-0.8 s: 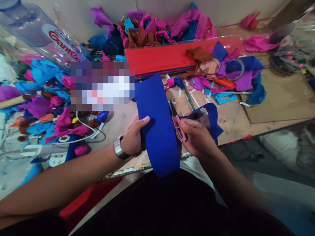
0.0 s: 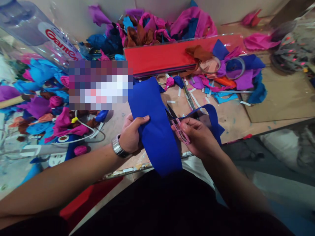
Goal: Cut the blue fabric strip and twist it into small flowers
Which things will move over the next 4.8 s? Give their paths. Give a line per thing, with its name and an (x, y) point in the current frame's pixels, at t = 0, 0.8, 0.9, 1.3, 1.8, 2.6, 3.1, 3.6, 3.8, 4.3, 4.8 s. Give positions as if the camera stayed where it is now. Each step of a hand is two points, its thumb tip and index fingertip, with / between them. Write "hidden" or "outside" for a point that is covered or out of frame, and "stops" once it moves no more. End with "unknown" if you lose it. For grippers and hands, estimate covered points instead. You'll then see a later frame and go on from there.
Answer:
left hand: (151, 116)/(148, 113) (152, 118)/(150, 115) (152, 118)/(151, 115) (153, 118)/(151, 115) (152, 118)/(150, 115) (152, 118)/(150, 114) (152, 119)/(151, 115) (152, 120)/(150, 116) (153, 120)/(151, 117) stops
right hand: (180, 126)/(181, 128) (179, 123)/(179, 127) (178, 123)/(179, 126) (174, 122)/(176, 126) stops

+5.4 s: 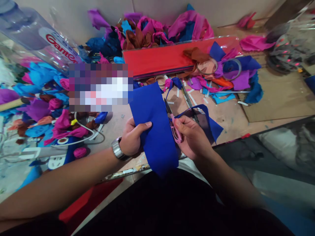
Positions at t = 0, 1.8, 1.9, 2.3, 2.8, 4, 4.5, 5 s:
pink-handled scissors: (174, 125) (174, 118) (175, 115) (182, 133) hidden hidden (216, 104) (216, 104)
wide blue fabric sheet: (155, 129) (150, 124) (142, 117) (98, 33) (151, 18) (149, 43) stops
narrow blue fabric strip: (203, 109) (203, 109) (203, 109) (203, 109) (203, 109) (132, 138) (131, 144) (125, 138)
left hand: (153, 122)/(151, 121) (148, 119)/(145, 115) (142, 114)/(138, 108) outside (139, 5)/(146, 22) (94, 131)/(86, 125) (103, 140)/(99, 128) (172, 143)/(164, 119)
right hand: (173, 120)/(178, 125) (175, 111)/(178, 117) (177, 109)/(178, 115) (184, 127)/(180, 124) (227, 124)/(228, 115) (188, 122)/(189, 114) (171, 116)/(173, 113) (170, 112)/(174, 113)

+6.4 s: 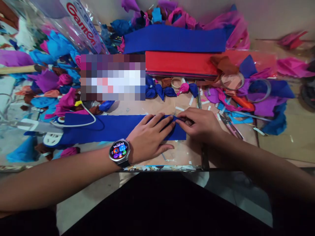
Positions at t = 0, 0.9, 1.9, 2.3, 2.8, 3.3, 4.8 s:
left hand: (175, 147)/(176, 123) (174, 146)/(174, 124) (173, 145)/(177, 122) (172, 144)/(173, 124) (170, 144)/(175, 132) (171, 145)/(173, 131) (171, 145)/(172, 129)
right hand: (178, 121)/(177, 119) (178, 126)/(173, 123) (181, 125)/(174, 123) (186, 123)/(173, 123) (185, 122)/(173, 122) (181, 125)/(173, 121) (180, 129)/(172, 121)

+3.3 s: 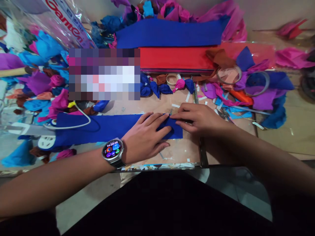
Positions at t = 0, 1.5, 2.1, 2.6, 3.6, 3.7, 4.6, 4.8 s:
narrow blue fabric strip: (117, 127) (116, 129) (116, 129) (117, 128) (112, 126) (111, 125) (109, 129) (105, 127)
left hand: (168, 143)/(170, 129) (168, 142)/(169, 126) (168, 142)/(174, 121) (167, 142)/(174, 122) (162, 126)/(169, 117) (162, 123)/(168, 114) (166, 111)/(168, 114) (166, 110)/(169, 112)
right hand: (177, 122)/(170, 119) (177, 126)/(169, 118) (188, 122)/(177, 126) unknown

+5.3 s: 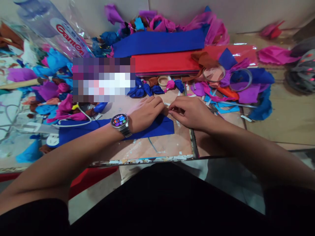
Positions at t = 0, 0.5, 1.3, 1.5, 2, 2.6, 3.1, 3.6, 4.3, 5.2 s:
narrow blue fabric strip: (106, 123) (105, 123) (104, 123) (104, 122) (102, 121) (102, 121) (101, 121) (124, 133) stops
left hand: (161, 111)/(163, 112) (161, 109)/(163, 110) (159, 109)/(163, 112) (159, 109)/(163, 112) (159, 109)/(163, 111) (158, 110)/(162, 112) (156, 111)/(161, 112) (155, 112)/(157, 107) (156, 115)/(163, 109) (156, 116)/(161, 115)
right hand: (171, 112)/(170, 112) (168, 118)/(170, 119) (169, 117)/(166, 116) (169, 118)/(165, 119) (171, 117)/(165, 117) (170, 119)/(164, 117) (175, 117)/(166, 119) (177, 118)/(166, 120) (179, 117)/(168, 121) (179, 116)/(172, 120)

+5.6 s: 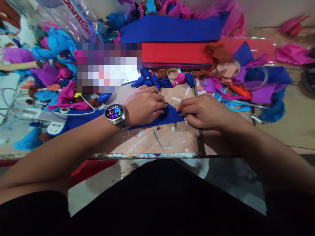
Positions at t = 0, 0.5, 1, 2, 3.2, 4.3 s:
left hand: (164, 110)/(167, 108) (162, 110)/(166, 107) (163, 110)/(164, 105) (162, 98)/(166, 97) (167, 101)/(163, 103) (168, 101)/(167, 102)
right hand: (187, 115)/(179, 118) (187, 113)/(176, 115) (185, 114)/(174, 117) (177, 108)/(173, 100) (174, 103)/(177, 109) (178, 107)/(172, 102)

